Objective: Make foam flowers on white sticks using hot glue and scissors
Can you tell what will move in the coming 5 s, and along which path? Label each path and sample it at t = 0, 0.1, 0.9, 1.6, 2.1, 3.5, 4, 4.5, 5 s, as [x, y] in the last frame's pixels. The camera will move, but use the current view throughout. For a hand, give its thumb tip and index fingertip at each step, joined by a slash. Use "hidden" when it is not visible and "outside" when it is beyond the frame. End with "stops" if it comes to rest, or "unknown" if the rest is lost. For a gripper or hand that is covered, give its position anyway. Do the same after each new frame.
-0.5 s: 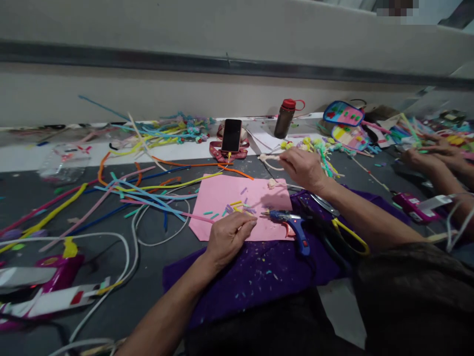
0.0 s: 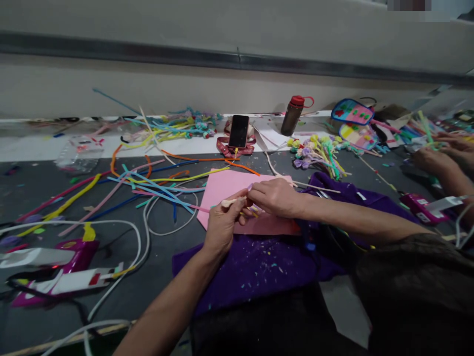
blue hot glue gun: [305, 229] [305, 229] [305, 229] [305, 229] [305, 229] [326, 206] [296, 212] [297, 213] [296, 216]
white stick with flower bud: [244, 199] [243, 198] [235, 236] [231, 257] [241, 260] [254, 268] [251, 252] [248, 252] [247, 253]
left hand: [245, 199]/[247, 190] [241, 197]/[244, 190] [231, 190]/[240, 193] [248, 204]/[257, 210] [259, 216]/[259, 219] [274, 231]/[272, 237] [259, 211]/[259, 217] [260, 213]/[256, 220] [260, 212]/[256, 221]
right hand: [254, 199]/[254, 199] [254, 199]/[253, 198] [273, 170]/[276, 168] [250, 195]/[242, 189] [253, 210]/[251, 212] [330, 221]/[324, 221] [300, 236]/[294, 228] [301, 237]/[295, 230] [298, 241]/[292, 234]

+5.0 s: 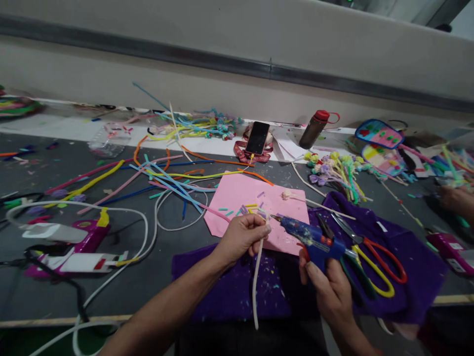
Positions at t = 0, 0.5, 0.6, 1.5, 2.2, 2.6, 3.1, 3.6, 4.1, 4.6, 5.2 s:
blue hot glue gun: [314, 239] [312, 242] [311, 243] [311, 243] [326, 244] [295, 243] [295, 255] stops
white stick with flower bud: [256, 271] [256, 272] [255, 272] [255, 274] [249, 273] [222, 248] [218, 243] [202, 233] [186, 259] [201, 252] [219, 243]
left hand: [272, 226]/[266, 234] [273, 228]/[267, 235] [273, 227]/[266, 234] [273, 228]/[267, 236] [266, 219]/[264, 228] [247, 204]/[248, 206] [241, 202]/[242, 205] [215, 192]/[218, 193] [218, 204]/[219, 208] [215, 203]/[215, 205] [246, 215]/[244, 219]
right hand: [310, 266]/[303, 256] [308, 269]/[302, 262] [309, 272]/[302, 264] [310, 271]/[303, 264] [323, 273]/[318, 257] [303, 267]/[306, 243] [317, 253]/[310, 246] [282, 228]/[288, 228] [262, 229]/[260, 230] [273, 209]/[273, 211] [286, 222]/[283, 224]

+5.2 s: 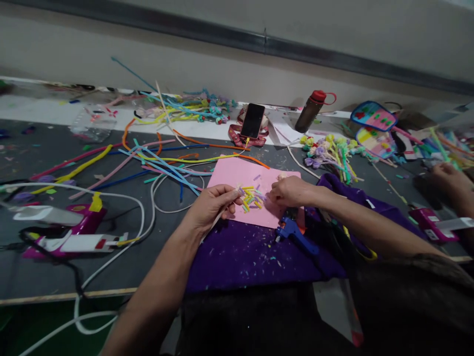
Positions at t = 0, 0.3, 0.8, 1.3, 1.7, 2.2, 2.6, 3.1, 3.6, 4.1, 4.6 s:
white stick with flower bud: [216, 221] [217, 220] [220, 219] [221, 221] [226, 220] [234, 226] [229, 229] [226, 232] [227, 234] [229, 236] [231, 238]
left hand: [241, 194]/[239, 198] [242, 195]/[239, 200] [243, 195]/[242, 202] [244, 196]/[243, 202] [248, 195]/[248, 202] [259, 187]/[259, 194] [254, 191]/[253, 197] [248, 187]/[246, 196] [253, 193]/[251, 199] [256, 197]/[255, 204] [257, 197]/[255, 205]
right hand: [280, 202]/[278, 204] [277, 198]/[275, 199] [275, 188]/[267, 191] [270, 198]/[268, 197] [269, 189]/[266, 188] [263, 189]/[263, 190] [256, 193]/[255, 193] [272, 190]/[267, 192] [257, 196]/[256, 196] [261, 195]/[260, 199] [266, 195]/[260, 193]

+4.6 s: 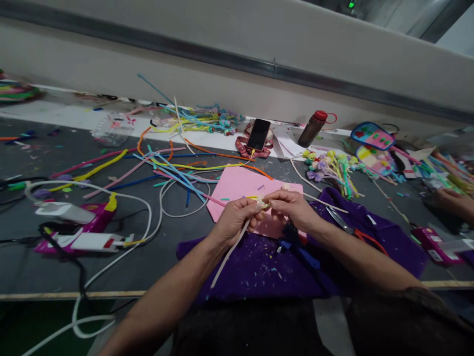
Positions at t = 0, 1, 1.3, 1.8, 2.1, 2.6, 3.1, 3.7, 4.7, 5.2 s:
white stick with flower bud: [236, 244] [230, 254] [229, 254] [229, 254] [229, 254] [229, 254] [229, 254] [232, 241] [231, 236] [231, 234]
left hand: [262, 205]/[260, 213] [272, 222]/[269, 231] [271, 222]/[269, 230] [270, 222]/[269, 230] [270, 220]/[266, 230] [271, 220]/[266, 231] [270, 220]/[268, 230] [258, 203]/[260, 208] [249, 196]/[254, 202] [251, 195]/[255, 201]
right hand: [271, 204]/[265, 202] [284, 212]/[284, 216] [282, 215]/[283, 218] [280, 216]/[281, 219] [280, 216]/[278, 219] [279, 216]/[279, 218] [279, 216]/[279, 220] [277, 212]/[280, 213] [281, 207]/[278, 209] [284, 192]/[281, 194]

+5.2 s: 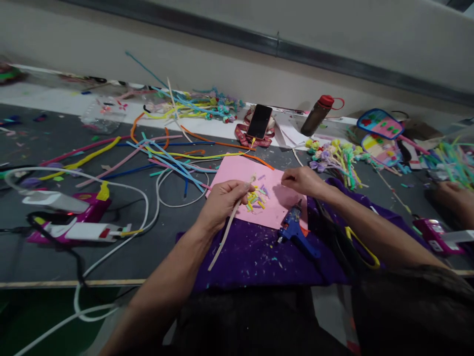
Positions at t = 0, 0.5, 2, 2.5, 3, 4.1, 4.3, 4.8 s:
white stick with flower bud: [230, 224] [227, 221] [225, 219] [222, 218] [232, 225] [243, 235] stops
left hand: [250, 185]/[255, 191] [247, 182]/[251, 187] [242, 179]/[245, 184] [241, 178]/[244, 183] [253, 182]/[254, 185] [261, 190]/[257, 198] [263, 193]/[259, 201] [259, 192]/[258, 202]
right hand: [285, 182]/[282, 185] [268, 198]/[266, 199] [256, 196]/[252, 197] [249, 193]/[247, 193] [266, 186]/[263, 182] [263, 191]/[262, 194] [265, 194]/[264, 195] [267, 186]/[262, 191]

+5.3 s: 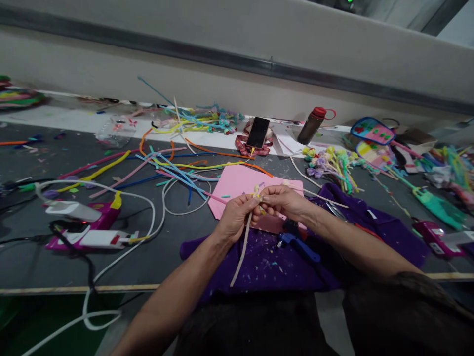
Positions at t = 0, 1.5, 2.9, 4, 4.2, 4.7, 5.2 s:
blue hot glue gun: [290, 234] hidden [309, 221] [310, 219] [308, 225] [281, 230] [279, 238]
white stick with flower bud: [245, 240] [256, 250] [248, 249] [247, 248] [246, 250] [242, 255] [244, 255]
left hand: [260, 199]/[257, 209] [274, 213]/[274, 221] [269, 209]/[269, 219] [269, 209]/[268, 219] [268, 208]/[267, 219] [270, 213]/[268, 224] [274, 216]/[274, 227]

